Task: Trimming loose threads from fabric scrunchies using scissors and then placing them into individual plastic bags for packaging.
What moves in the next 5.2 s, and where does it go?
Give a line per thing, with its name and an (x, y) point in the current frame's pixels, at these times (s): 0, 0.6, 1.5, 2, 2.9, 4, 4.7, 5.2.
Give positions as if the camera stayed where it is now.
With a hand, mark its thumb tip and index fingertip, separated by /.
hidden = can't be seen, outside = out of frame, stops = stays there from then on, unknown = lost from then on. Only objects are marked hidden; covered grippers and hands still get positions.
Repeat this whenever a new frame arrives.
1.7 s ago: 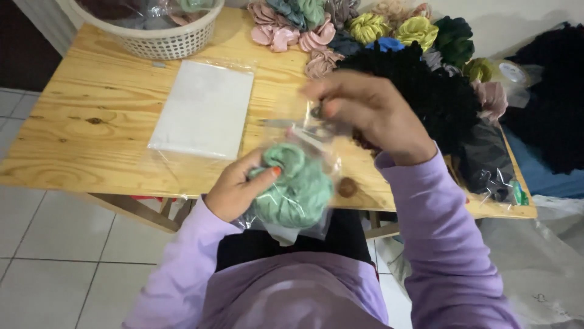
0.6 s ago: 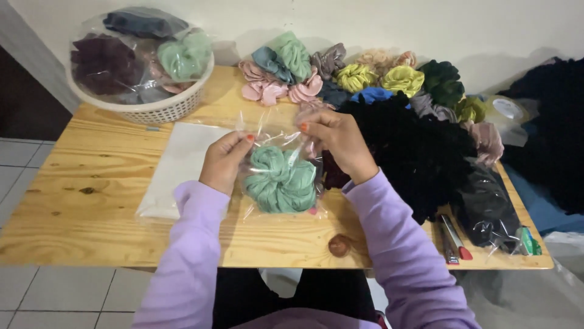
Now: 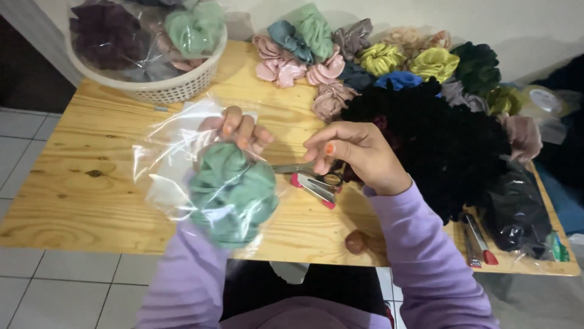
mint green scrunchie in clear plastic bag: (228, 187) (261, 186) (303, 166) (298, 175) (295, 181) (293, 184) (296, 188) (292, 191)
left hand: (222, 118)/(226, 135) (275, 126)/(275, 140) (269, 133)/(270, 121) (267, 128)/(274, 121) (256, 130)/(265, 122) (264, 133)/(261, 121) (262, 144)/(262, 119) (260, 150)/(263, 143)
right hand: (328, 147)/(309, 144) (297, 149)/(291, 131) (318, 126)/(329, 116) (326, 125)/(326, 121) (334, 124)/(325, 117) (329, 137)/(322, 122) (331, 138)/(323, 127) (323, 143)/(317, 131)

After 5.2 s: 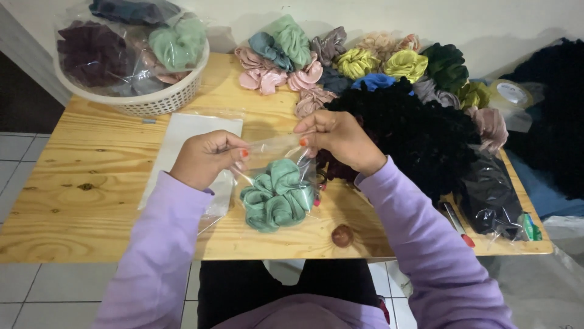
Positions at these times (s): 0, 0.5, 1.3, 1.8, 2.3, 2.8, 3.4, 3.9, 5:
mint green scrunchie in clear plastic bag: (277, 190) (272, 184) (271, 184) (269, 186) (270, 192) (267, 190) (251, 187) (259, 191) (265, 203)
pink and silver stapler: (317, 198) (317, 198) (317, 198) (317, 198) (317, 198) (317, 198) (304, 182) (316, 135) (256, 133)
left hand: (244, 154)/(248, 147) (234, 147)/(244, 138) (229, 152)/(241, 147) (243, 156)/(238, 139) (248, 163)/(248, 145) (260, 165)/(260, 160) (232, 159)/(234, 156) (246, 162)/(245, 159) (258, 167)/(246, 159)
right hand: (302, 143)/(296, 132) (303, 136)/(295, 129) (307, 143)/(298, 138) (295, 151)/(289, 134) (270, 155)/(272, 155) (275, 150)/(273, 144) (297, 196)/(300, 180) (306, 134)/(299, 115) (252, 119)/(246, 139)

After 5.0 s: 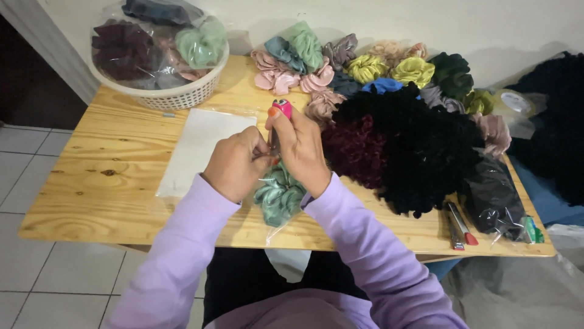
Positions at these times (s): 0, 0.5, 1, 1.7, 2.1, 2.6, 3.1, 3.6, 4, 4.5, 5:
mint green scrunchie in clear plastic bag: (278, 195) (283, 201) (283, 185) (251, 155) (128, 67) outside outside outside outside stops
pink and silver stapler: (278, 123) (278, 119) (335, 141) (326, 180) (332, 190) stops
stack of clear plastic bags: (201, 151) (201, 151) (201, 151) (201, 151) (201, 151) (201, 151) (201, 151) (201, 151) (201, 151) (201, 151) (229, 142)
left hand: (273, 160)/(263, 152) (277, 164)/(269, 155) (268, 166)/(266, 163) (209, 138)/(212, 135) (83, 90)/(74, 85) outside (152, 18)/(162, 19) (156, 21)/(149, 2) (154, 25)/outside (232, 116)/(221, 80) (249, 197)/(233, 166)
right hand: (275, 110)/(266, 130) (271, 112)/(275, 137) (324, 133)/(329, 138) (327, 184)/(332, 169) (310, 223)/(311, 215) (308, 226)/(308, 219) (306, 224)/(311, 224) (304, 222)/(310, 222) (310, 225)/(311, 220) (313, 224)/(315, 220) (349, 194)/(348, 193)

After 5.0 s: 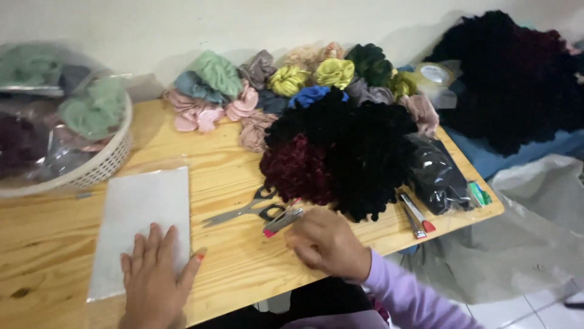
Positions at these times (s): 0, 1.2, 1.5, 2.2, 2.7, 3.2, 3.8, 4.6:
blue scrunchie: (310, 96) (307, 86) (301, 65) (246, 199) (226, 201) (227, 210) (232, 204) (243, 178)
left hand: (199, 259)/(172, 230) (196, 261)/(168, 229) (197, 264)/(163, 229) (227, 202)/(217, 197) (192, 189)/(200, 183) (191, 193)/(206, 184) (194, 200)/(217, 192) (215, 206)/(199, 186)
right hand: (289, 240)/(290, 235) (313, 76)/(326, 82) (321, 39)/(332, 48) (252, 147)/(245, 154) (243, 200)/(232, 167) (241, 193)/(232, 179) (236, 209)/(243, 202) (256, 178)/(254, 153)

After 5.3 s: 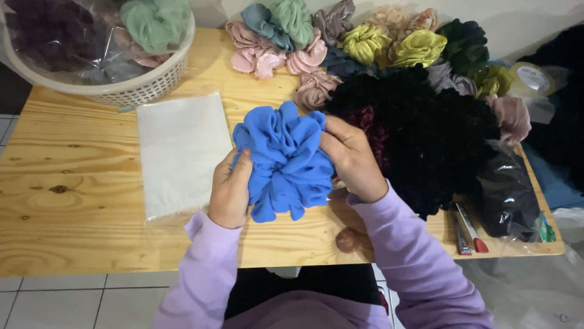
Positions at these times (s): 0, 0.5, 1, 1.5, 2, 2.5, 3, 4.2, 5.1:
blue scrunchie: (283, 163) (283, 173) (263, 182) (223, 209) (249, 210) (248, 205) (274, 213) (285, 279) (292, 288)
black-handled scissors: (312, 181) (312, 181) (312, 181) (307, 174) (309, 173) (328, 156) (322, 197) (331, 264) (361, 211)
left hand: (249, 137)/(256, 160) (242, 142)/(254, 172) (226, 167)/(229, 144) (211, 177)/(231, 162) (185, 189)/(223, 182) (198, 189)/(218, 209) (266, 225)/(256, 208) (259, 256)/(261, 241) (265, 270)/(261, 251)
right hand: (312, 129)/(303, 125) (299, 146)/(304, 148) (325, 158)/(320, 157) (327, 173)/(325, 167) (310, 179)/(314, 161) (327, 173)/(318, 144) (294, 230)/(306, 187) (294, 278)/(327, 206) (318, 256)/(334, 212)

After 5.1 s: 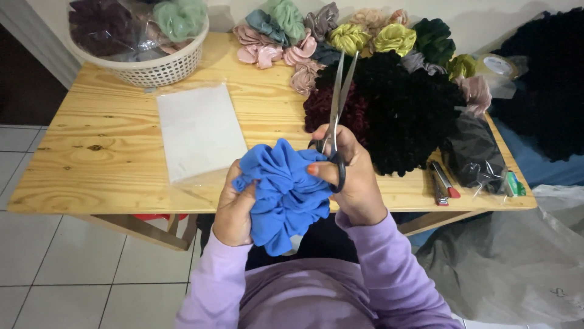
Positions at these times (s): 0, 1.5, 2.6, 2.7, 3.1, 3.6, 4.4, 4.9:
blue scrunchie: (285, 194) (291, 188) (296, 186) (298, 187) (295, 210) (306, 205) (286, 166) (285, 165)
black-handled scissors: (335, 123) (334, 135) (354, 128) (356, 127) (330, 144) (332, 133) (352, 128) (320, 143)
left hand: (262, 174)/(260, 163) (256, 197)/(254, 199) (279, 195)/(268, 187) (273, 193)/(268, 185) (284, 193)/(275, 194) (286, 193)/(283, 204) (277, 197)/(282, 172) (284, 191)/(277, 191)
right hand: (305, 167)/(317, 137) (316, 175)/(324, 140) (325, 164)/(339, 135) (326, 163)/(341, 135) (306, 178)/(318, 147) (306, 169)/(317, 137) (320, 164)/(341, 127) (302, 176)/(314, 143)

